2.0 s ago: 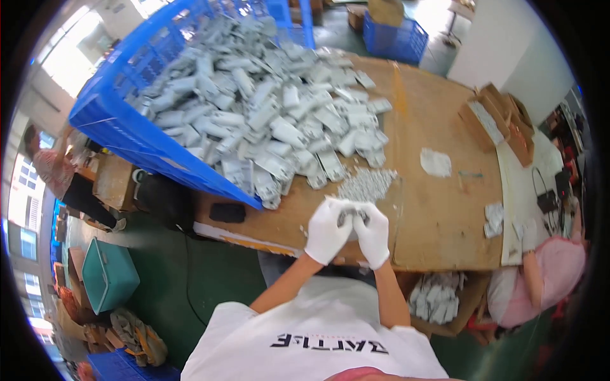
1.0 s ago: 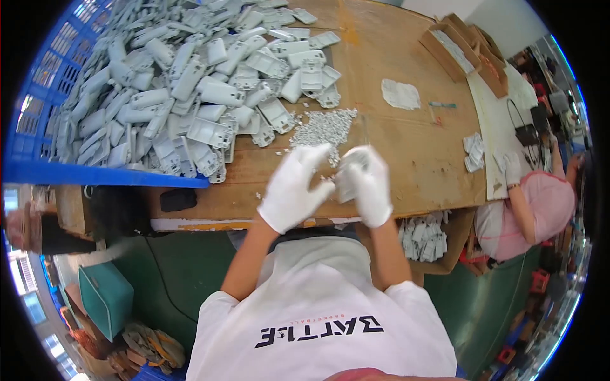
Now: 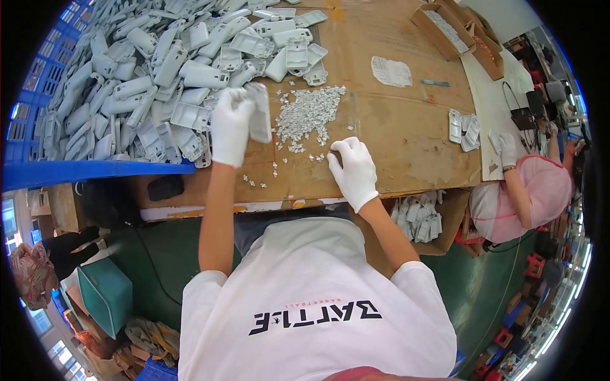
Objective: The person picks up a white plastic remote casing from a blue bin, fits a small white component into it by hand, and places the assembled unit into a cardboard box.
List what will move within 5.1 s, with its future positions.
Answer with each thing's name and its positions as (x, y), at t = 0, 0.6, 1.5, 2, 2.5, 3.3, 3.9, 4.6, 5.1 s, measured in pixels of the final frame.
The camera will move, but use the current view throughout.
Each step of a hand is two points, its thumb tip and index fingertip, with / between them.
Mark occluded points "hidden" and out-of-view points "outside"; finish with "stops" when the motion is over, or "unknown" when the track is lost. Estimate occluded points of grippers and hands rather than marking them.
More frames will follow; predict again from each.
white plastic remote casing: (258, 112) (285, 178) (292, 173) (295, 169) (297, 166) (309, 172) (306, 174) (310, 171) (309, 169)
left hand: (248, 103)/(250, 98) (284, 164)/(281, 146) (290, 156)/(292, 142) (300, 156)/(300, 137) (296, 159)/(293, 151) (304, 166)/(299, 163) (301, 168)/(297, 167) (307, 174)/(306, 157) (306, 174)/(305, 156)
right hand: (332, 156)/(335, 152) (301, 162)/(300, 155) (304, 159)/(302, 155) (304, 152)/(294, 145) (305, 154)/(299, 147) (313, 166)/(307, 159) (309, 167)/(302, 164) (318, 165)/(310, 160) (310, 164)/(308, 165)

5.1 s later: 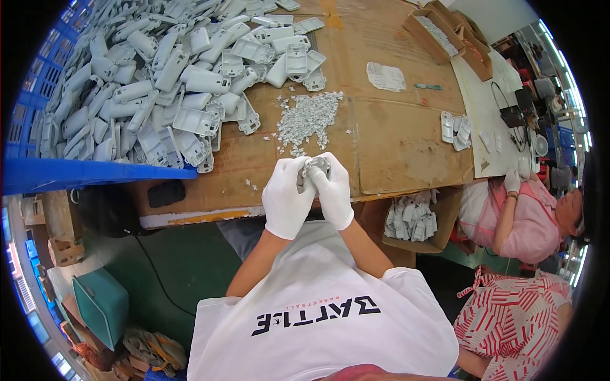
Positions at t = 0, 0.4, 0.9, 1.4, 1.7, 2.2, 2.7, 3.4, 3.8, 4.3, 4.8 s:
white plastic remote casing: (313, 172) (309, 173) (319, 175) (441, 119) (463, 126) (464, 132) stops
white plastic remote casing: (247, 114) (247, 114) (247, 114) (248, 114) (249, 114) (250, 113) (264, 127) (264, 138) (264, 138) (289, 103) (330, 137)
left hand: (308, 178)/(307, 160) (307, 180)/(306, 165) (315, 180)/(314, 167) (264, 129)/(258, 107) (255, 125)/(252, 111) (256, 137)/(249, 121) (268, 142)/(262, 134) (259, 120)/(265, 113) (270, 117)/(266, 114) (272, 105)/(271, 91) (326, 145)/(324, 130)
right hand: (312, 168)/(309, 169) (309, 169)/(307, 170) (318, 174)/(316, 173) (438, 120)/(444, 114) (452, 105)/(455, 104) (334, 129)/(334, 125) (329, 144)/(330, 144) (326, 149)/(326, 148) (329, 150)/(331, 148) (310, 152)/(313, 146) (336, 134)/(341, 129)

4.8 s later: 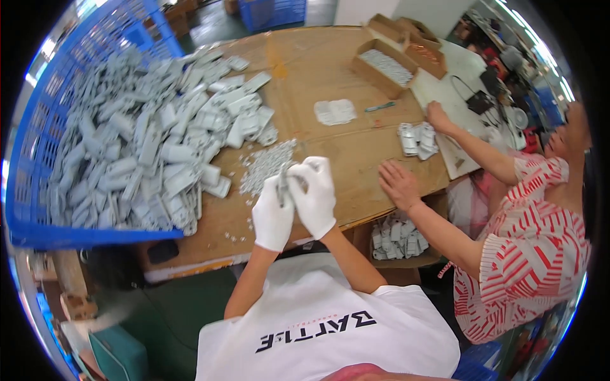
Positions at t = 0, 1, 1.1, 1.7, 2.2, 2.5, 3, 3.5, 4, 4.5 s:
white plastic remote casing: (284, 184) (284, 206) (283, 207) (288, 205) (285, 207) (290, 210) (407, 133) (394, 136) stops
white plastic remote casing: hidden hidden hidden (183, 179) (183, 179) (183, 179) (198, 177) (213, 174) (229, 171) (244, 176)
left hand: (287, 190)/(282, 178) (282, 203)/(276, 203) (281, 204)/(276, 204) (285, 205)/(280, 192) (285, 209)/(278, 199) (287, 213)/(283, 203) (222, 175)/(226, 162) (220, 171)/(220, 167) (229, 171)/(228, 168) (234, 175)/(236, 171)
right hand: (292, 180)/(293, 174) (289, 202)/(285, 196) (288, 203)/(284, 199) (290, 201)/(284, 194) (285, 202)/(284, 201) (290, 205)/(289, 205) (410, 125)/(415, 117) (297, 191)/(295, 188) (290, 189)/(289, 188) (270, 194)/(268, 188)

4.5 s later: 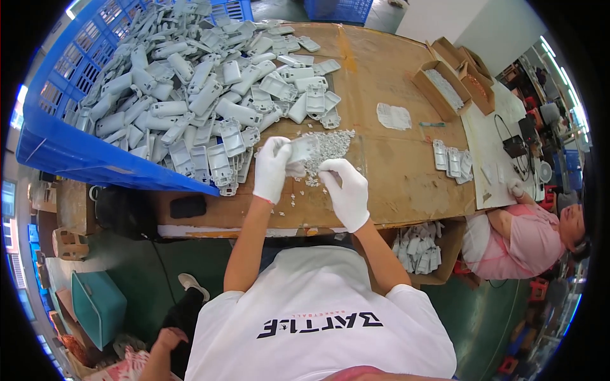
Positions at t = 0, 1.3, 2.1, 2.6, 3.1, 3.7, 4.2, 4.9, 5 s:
white plastic remote casing: (301, 150) (309, 190) (326, 187) (313, 188) (314, 196) (320, 197) (318, 191) stops
left hand: (288, 147)/(291, 144) (302, 185)/(301, 182) (320, 194)/(316, 172) (311, 194)/(306, 174) (317, 199)/(312, 183) (318, 202)/(315, 188) (309, 197)/(303, 172) (317, 206)/(319, 173) (323, 209)/(324, 174)
right hand: (323, 175)/(323, 168) (309, 187)/(306, 175) (332, 183)/(327, 172) (315, 183)/(312, 174) (323, 190)/(315, 184) (325, 195)/(316, 186) (322, 198)/(323, 180) (313, 211)/(319, 183) (320, 206)/(324, 180)

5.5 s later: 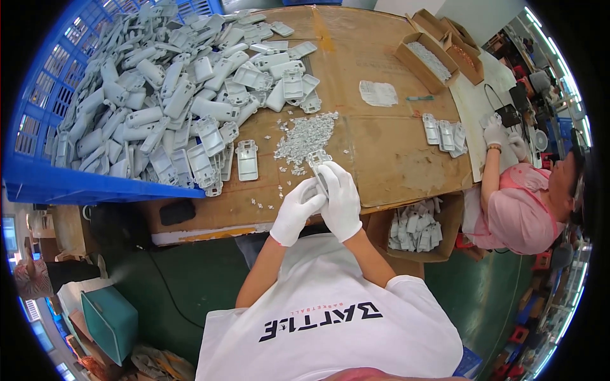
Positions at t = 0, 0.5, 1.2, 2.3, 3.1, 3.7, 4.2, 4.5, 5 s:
white plastic remote casing: (321, 170) (371, 155) (427, 126) stops
white plastic remote casing: (247, 160) (247, 160) (247, 160) (262, 165) (271, 172) (273, 170) (266, 168) stops
left hand: (323, 197)/(323, 177) (360, 189)/(355, 172) (363, 191)/(362, 167) (263, 169)/(240, 139) (279, 176)/(267, 160) (277, 173)/(266, 159) (266, 161)/(261, 152) (265, 161)/(263, 156) (268, 170)/(264, 157)
right hand: (321, 187)/(322, 166) (361, 168)/(370, 149) (418, 133)/(423, 124) (324, 164)/(328, 159) (281, 168)/(282, 168) (277, 160)/(285, 153) (271, 157)/(265, 147) (274, 159)/(266, 148) (274, 160)/(271, 152)

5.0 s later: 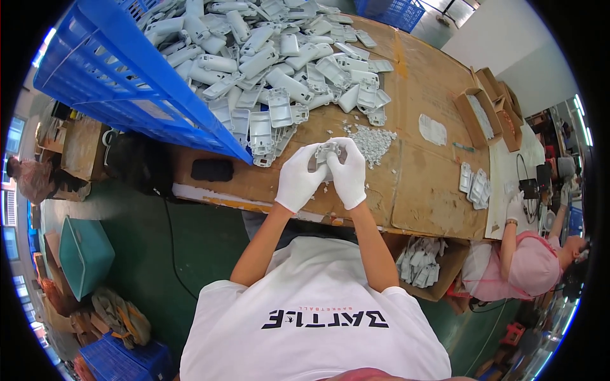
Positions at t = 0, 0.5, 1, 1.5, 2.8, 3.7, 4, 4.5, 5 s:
white plastic remote casing: (326, 159) (323, 161) (324, 163) (327, 170) (326, 176) (435, 157) (458, 161) (459, 167) (459, 167)
left hand: (323, 161)/(322, 148) (318, 167)/(317, 151) (317, 167)/(318, 151) (307, 148)/(314, 139) (305, 149)/(309, 143) (308, 159)/(309, 161) (304, 165)/(307, 168) (294, 131)/(298, 111) (299, 127)/(298, 110)
right hand: (329, 155)/(329, 146) (324, 156)/(324, 152) (323, 156)/(321, 151) (319, 155)/(312, 152) (323, 160)/(312, 156) (434, 147)/(435, 141) (460, 159)/(464, 151) (378, 171)/(379, 164) (376, 173)/(376, 173)

